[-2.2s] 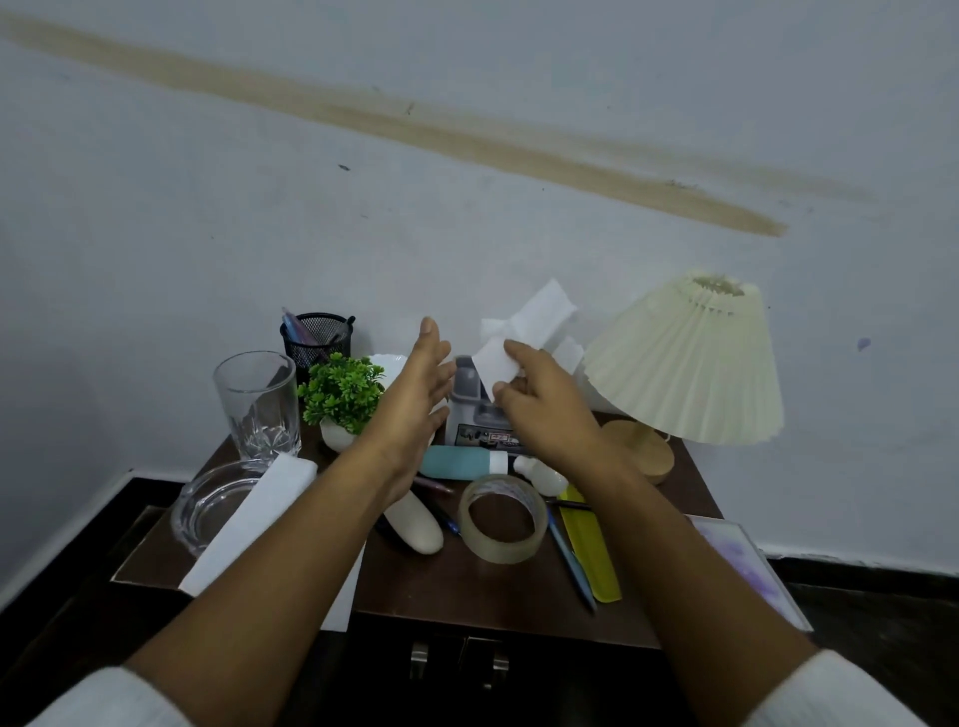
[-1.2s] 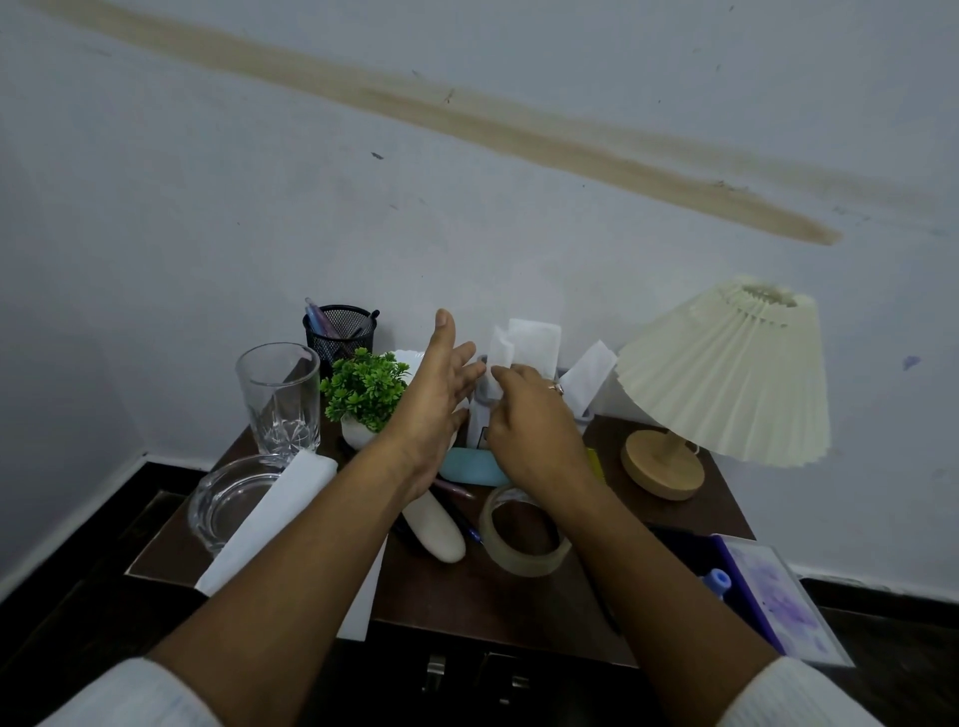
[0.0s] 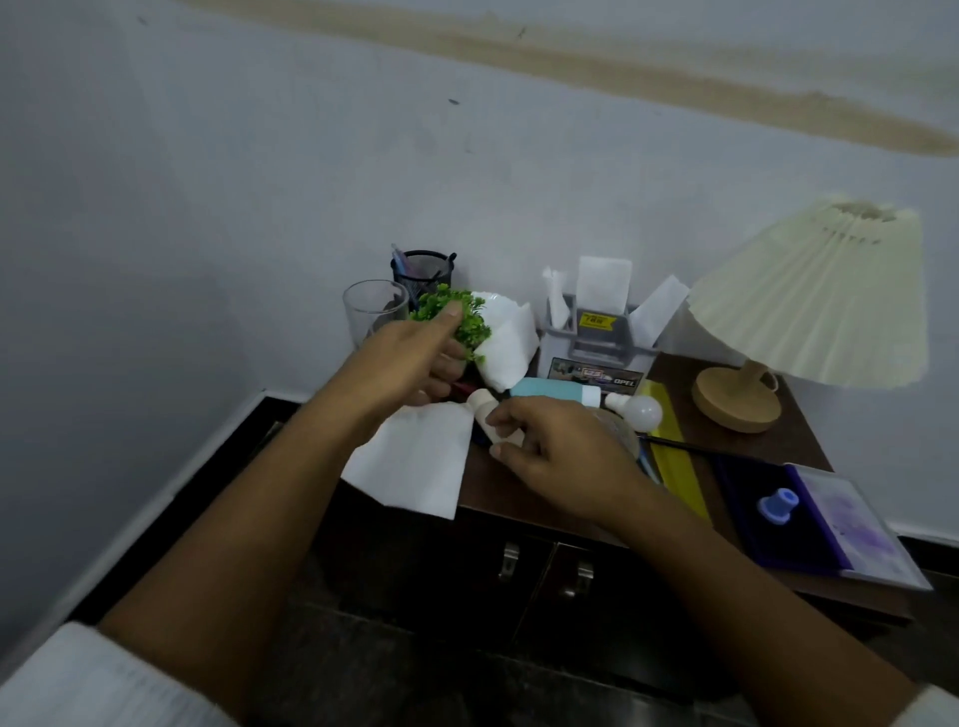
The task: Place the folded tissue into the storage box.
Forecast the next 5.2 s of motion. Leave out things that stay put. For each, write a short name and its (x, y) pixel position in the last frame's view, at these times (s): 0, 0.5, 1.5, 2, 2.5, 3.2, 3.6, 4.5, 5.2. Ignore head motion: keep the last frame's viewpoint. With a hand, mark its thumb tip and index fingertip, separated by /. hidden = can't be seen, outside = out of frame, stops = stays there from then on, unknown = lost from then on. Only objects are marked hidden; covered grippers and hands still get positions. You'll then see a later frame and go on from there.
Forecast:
large white tissue: (415, 454) (392, 459) (573, 391) (642, 399) (663, 407) (645, 405) (635, 430) (627, 450) (589, 407)
left hand: (458, 302)/(470, 356) (421, 327)/(431, 363) (531, 351)/(533, 336) (574, 369)/(583, 342) (588, 374)/(605, 351) (569, 371)/(583, 365) (586, 367)/(595, 381) (595, 362)/(599, 377) (546, 334)/(549, 350)
right hand: (492, 445)/(488, 416) (441, 483)/(422, 467) (626, 369)/(640, 333) (675, 396)/(676, 371) (701, 396)/(700, 378) (680, 401)/(684, 392) (638, 400)/(638, 381) (617, 405)/(614, 425) (621, 406)/(639, 391)

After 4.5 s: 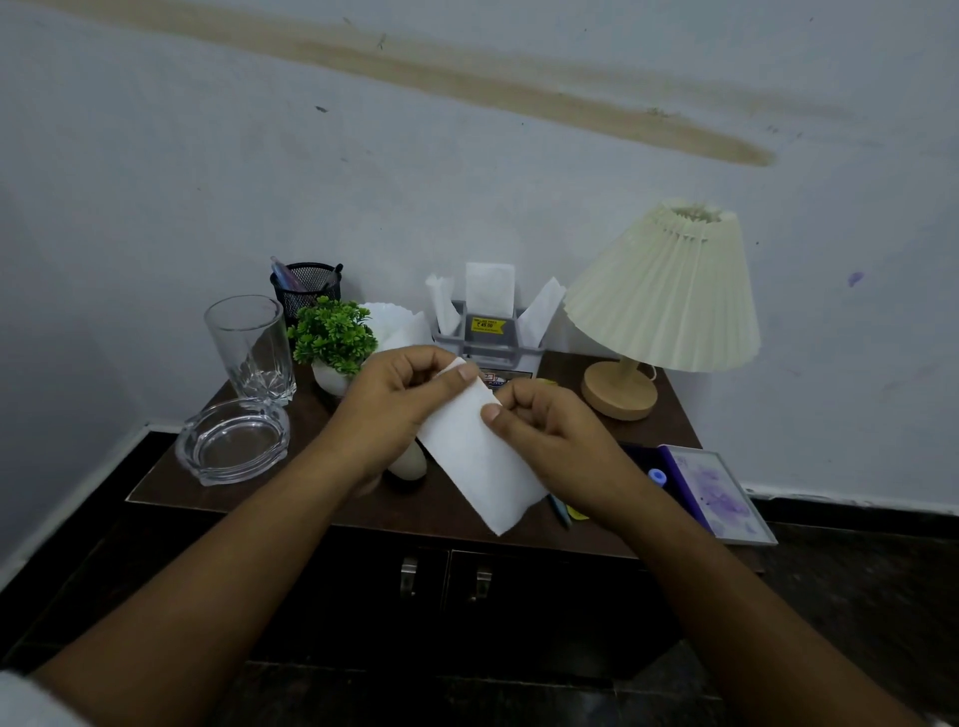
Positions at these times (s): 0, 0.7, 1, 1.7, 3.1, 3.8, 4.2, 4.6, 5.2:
large white tissue: (481, 450) (441, 411) (471, 412) (487, 410) (500, 270) (491, 285) (501, 295) stops
left hand: (464, 366)/(471, 380) (416, 341)/(420, 357) (443, 358)/(445, 364) (472, 403)/(489, 361) (480, 327)/(484, 291) (481, 345)/(488, 331) (488, 346)/(491, 329) (476, 329)/(484, 314) (451, 313)/(481, 314)
right hand: (488, 406)/(490, 426) (491, 407)/(509, 391) (453, 439)/(460, 396) (503, 403)/(503, 398) (508, 344)/(503, 290) (502, 350)/(494, 320) (503, 350)/(498, 314) (515, 345)/(496, 316) (517, 326)/(497, 311)

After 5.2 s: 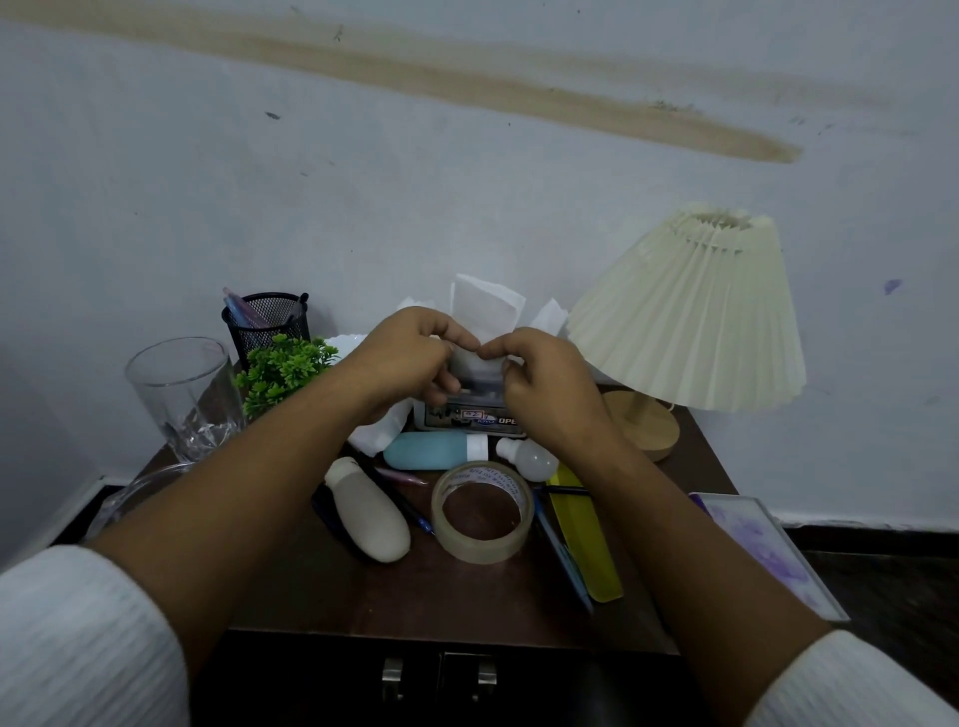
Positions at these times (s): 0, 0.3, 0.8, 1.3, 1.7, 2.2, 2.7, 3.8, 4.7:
folded white tissue: (378, 432) (378, 432) (378, 432) hidden hidden hidden hidden (351, 410) (420, 380)
left hand: (434, 348)/(470, 347) (448, 348)/(464, 319) (458, 368)/(469, 340) (466, 363)/(471, 340) (469, 368)/(466, 373) (478, 370)/(455, 383) (466, 364)/(474, 354) (260, 308)/(280, 280) (390, 362)/(398, 361)
right hand: (513, 360)/(489, 343) (510, 374)/(497, 332) (506, 383)/(490, 359) (502, 380)/(487, 352) (499, 378)/(485, 345) (493, 388)/(485, 362) (503, 393)/(487, 357) (367, 430)/(350, 378) (464, 386)/(450, 361)

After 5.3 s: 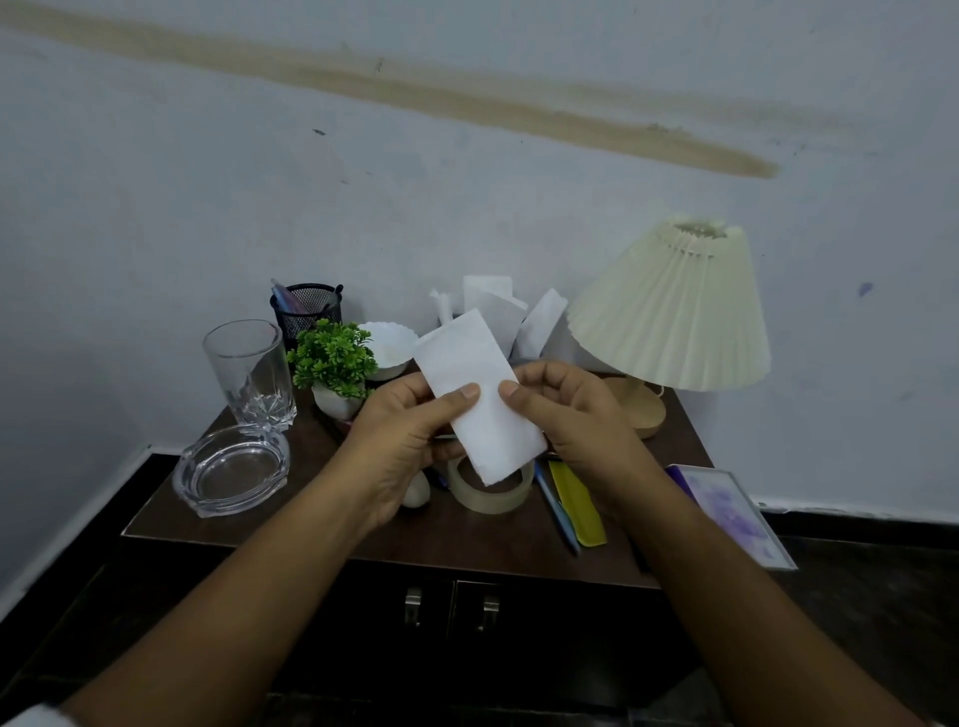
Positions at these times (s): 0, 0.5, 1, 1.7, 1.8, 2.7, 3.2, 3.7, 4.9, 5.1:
folded white tissue: (479, 396) (500, 446) (484, 461) (452, 411) (453, 413) (470, 400) (490, 368) (491, 315) (496, 323) (493, 333)
left hand: (473, 392)/(479, 377) (486, 403)/(482, 390) (472, 390)/(480, 397) (394, 346)/(414, 357) (400, 345)/(421, 359) (456, 395)/(434, 363) (464, 386)/(480, 370) (467, 346)/(477, 310) (471, 367)/(477, 329) (472, 375)/(475, 339)
right hand: (505, 388)/(502, 386) (493, 395)/(491, 402) (478, 408)/(478, 429) (513, 411)/(501, 426) (510, 414)/(501, 420) (509, 413)/(502, 409) (523, 389)/(507, 371) (524, 361)/(517, 320) (518, 384)/(514, 334) (513, 391)/(511, 344)

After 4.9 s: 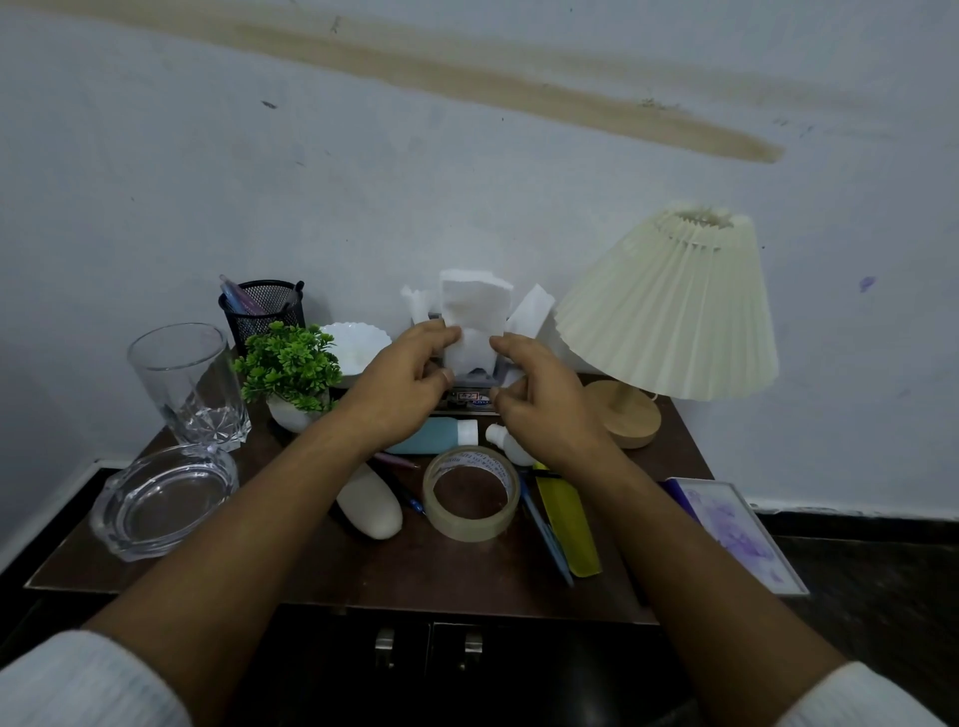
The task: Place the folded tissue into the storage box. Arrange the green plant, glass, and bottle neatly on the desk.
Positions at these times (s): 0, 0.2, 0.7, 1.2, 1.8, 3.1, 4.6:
left hand: (448, 374)/(454, 331) (449, 384)/(453, 342) (456, 378)/(455, 340) (462, 375)/(454, 337) (431, 378)/(424, 353) (439, 364)/(420, 343) (220, 303)/(282, 336)
right hand: (501, 393)/(496, 336) (495, 401)/(493, 347) (492, 396)/(494, 344) (490, 394)/(496, 345) (519, 406)/(515, 370) (487, 404)/(491, 364) (293, 403)/(323, 381)

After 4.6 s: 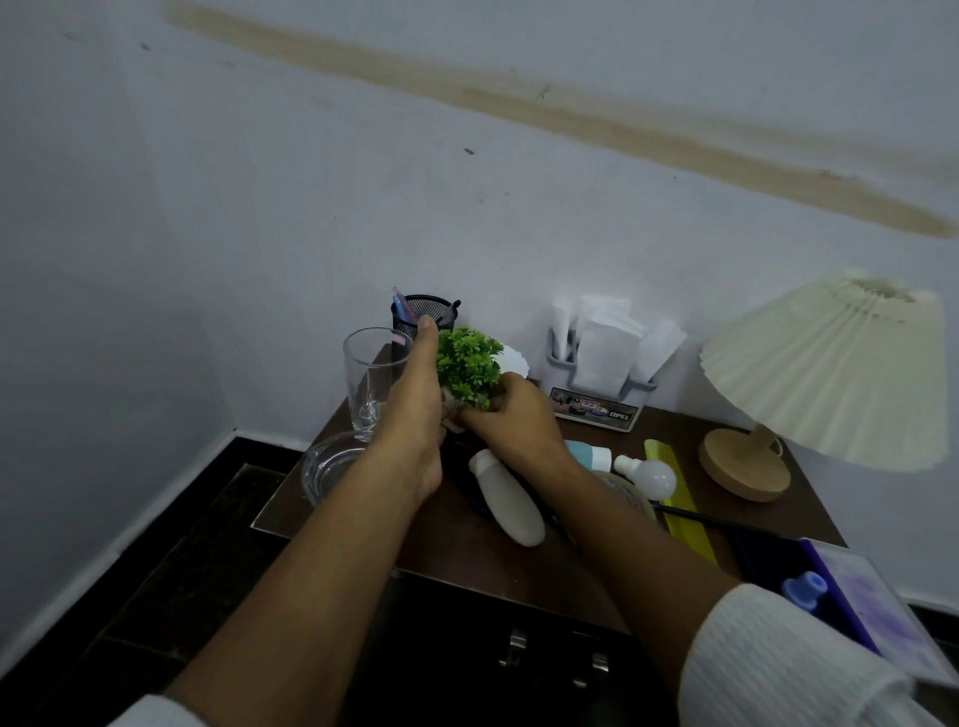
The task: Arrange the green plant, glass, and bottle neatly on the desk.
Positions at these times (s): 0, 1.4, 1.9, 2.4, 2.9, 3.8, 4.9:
green plant in white pot: (468, 372) (494, 346) stops
clear drinking glass: (375, 379) (375, 379) (375, 379) (375, 379) (375, 379) (381, 378) (355, 439)
left hand: (439, 318)/(472, 350) (441, 312)/(471, 342) (441, 315)/(472, 341) (442, 316)/(484, 337) (480, 314)/(487, 358) (304, 292)/(348, 340) (301, 380)/(317, 448)
right hand: (456, 408)/(477, 392) (500, 383)/(500, 381) (498, 386)/(501, 385) (506, 388)/(504, 369) (498, 388)/(492, 369) (349, 396)/(389, 359) (322, 471)/(368, 410)

